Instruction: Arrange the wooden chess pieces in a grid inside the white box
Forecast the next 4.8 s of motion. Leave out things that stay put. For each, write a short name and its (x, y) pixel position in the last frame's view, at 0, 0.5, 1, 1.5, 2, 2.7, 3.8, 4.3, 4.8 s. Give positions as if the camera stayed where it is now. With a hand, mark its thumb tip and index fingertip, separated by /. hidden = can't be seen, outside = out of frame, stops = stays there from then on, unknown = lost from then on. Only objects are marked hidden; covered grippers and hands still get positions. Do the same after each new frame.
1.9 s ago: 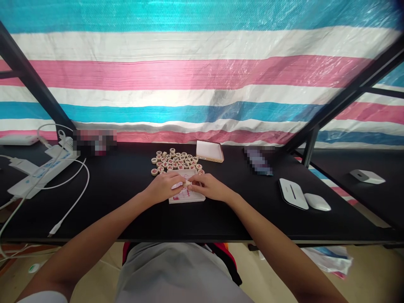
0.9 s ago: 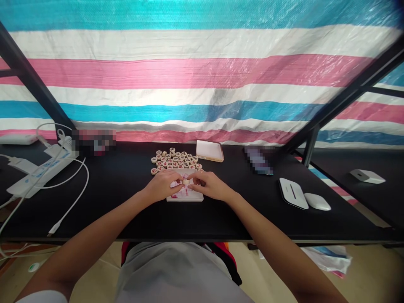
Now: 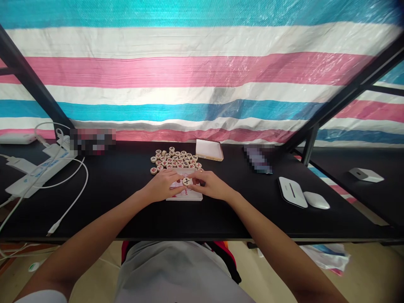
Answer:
round wooden chess piece with black cross-like character: (187, 181) (187, 183) (186, 182) (184, 182) (186, 178) (182, 177) (180, 174) stops
left hand: (185, 187)/(184, 181) (187, 187)/(186, 181) (185, 187)/(186, 180) (184, 188)/(183, 181) (178, 179)/(178, 179) (184, 194)/(180, 195) (185, 194)/(186, 187) (184, 193)/(181, 188) (183, 192)/(180, 190)

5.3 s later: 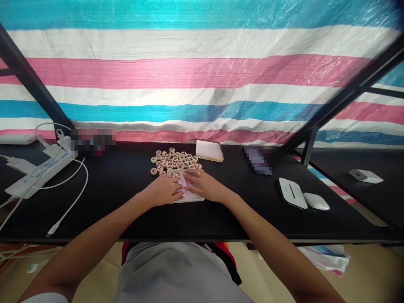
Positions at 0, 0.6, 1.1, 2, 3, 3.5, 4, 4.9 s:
round wooden chess piece with black character: (194, 158) (194, 158) (194, 158) (192, 172) (185, 181) stops
left hand: (183, 193)/(180, 192) (182, 193)/(180, 191) (181, 193)/(179, 191) (183, 189)/(181, 188) (184, 185)/(182, 187) (185, 184)/(182, 184) (186, 185)/(180, 187) (182, 185)/(186, 184)
right hand: (186, 187)/(183, 180) (206, 166)/(200, 164) (204, 165)/(195, 158) (192, 176)/(193, 171) (186, 188)/(185, 180) stops

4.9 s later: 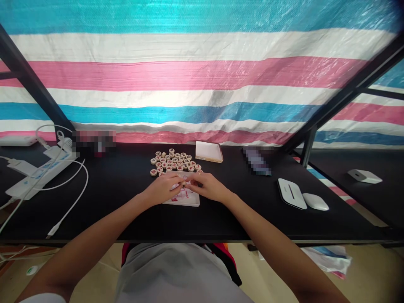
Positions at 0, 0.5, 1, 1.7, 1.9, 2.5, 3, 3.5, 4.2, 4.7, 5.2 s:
round wooden chess piece with black character: (186, 183) (187, 182) (183, 183) (185, 181) (185, 181) (183, 181) (184, 176) (180, 178) stops
round wooden chess piece with black character: (186, 165) (186, 165) (186, 165) (186, 165) (186, 165) (186, 165) (186, 165) (186, 165) (186, 161) (184, 178) (183, 180)
left hand: (182, 186)/(186, 185) (184, 187)/(184, 183) (181, 186)/(179, 189) (184, 182)/(185, 184) (186, 188)/(187, 180) (183, 186)/(183, 181) (170, 177)/(165, 180) (169, 184)/(159, 194) (164, 184)/(159, 195) (175, 176)/(169, 183) (183, 182)/(182, 186)
right hand: (187, 186)/(183, 181) (187, 183)/(187, 184) (187, 186)/(182, 176) (186, 188)/(183, 181) (187, 187)/(184, 180) (187, 187)/(182, 179) (186, 181)/(185, 176) (186, 172)/(185, 170) (185, 164)/(185, 160) (184, 184)/(183, 178) (183, 187)/(184, 181)

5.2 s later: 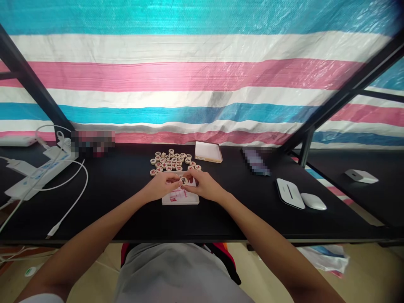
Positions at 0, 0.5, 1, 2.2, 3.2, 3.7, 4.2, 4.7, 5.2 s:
left hand: (183, 182)/(182, 186) (179, 181)/(182, 178) (180, 183)/(185, 181) (183, 184)/(182, 183) (184, 198)/(178, 201) (183, 198)/(178, 200) (183, 197)/(179, 198) (181, 193)/(181, 193) (182, 192)/(180, 194)
right hand: (183, 187)/(184, 181) (184, 180)/(183, 178) (183, 183)/(181, 180) (185, 188)/(181, 180) (187, 182)/(186, 177) (189, 182)/(190, 182) (189, 180)/(188, 180) (185, 185)/(183, 185) (185, 185)/(182, 184)

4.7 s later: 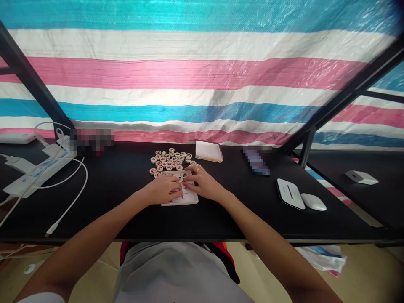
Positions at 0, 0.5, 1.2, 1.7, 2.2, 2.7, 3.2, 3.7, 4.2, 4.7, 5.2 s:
round wooden chess piece with dark character: (153, 160) (153, 160) (153, 160) (153, 160) (154, 161) (169, 170) hidden hidden hidden (181, 184) (182, 185)
left hand: (181, 192)/(181, 192) (182, 191)/(180, 193) (179, 184)/(177, 188) (152, 161)/(153, 161) (154, 162)/(154, 161) (171, 172)/(168, 170) (177, 195)/(174, 194) (177, 191)/(182, 187) (180, 191)/(183, 185) (182, 188)/(175, 189) (181, 189)/(176, 191)
right hand: (185, 184)/(183, 184) (185, 184)/(182, 183) (185, 183)/(181, 182) (191, 176)/(186, 175) (191, 177)/(186, 175) (189, 178)/(185, 176) (187, 182)/(183, 182) (188, 181)/(183, 179) (186, 183)/(182, 181) (185, 190)/(179, 183) (186, 191)/(180, 184)

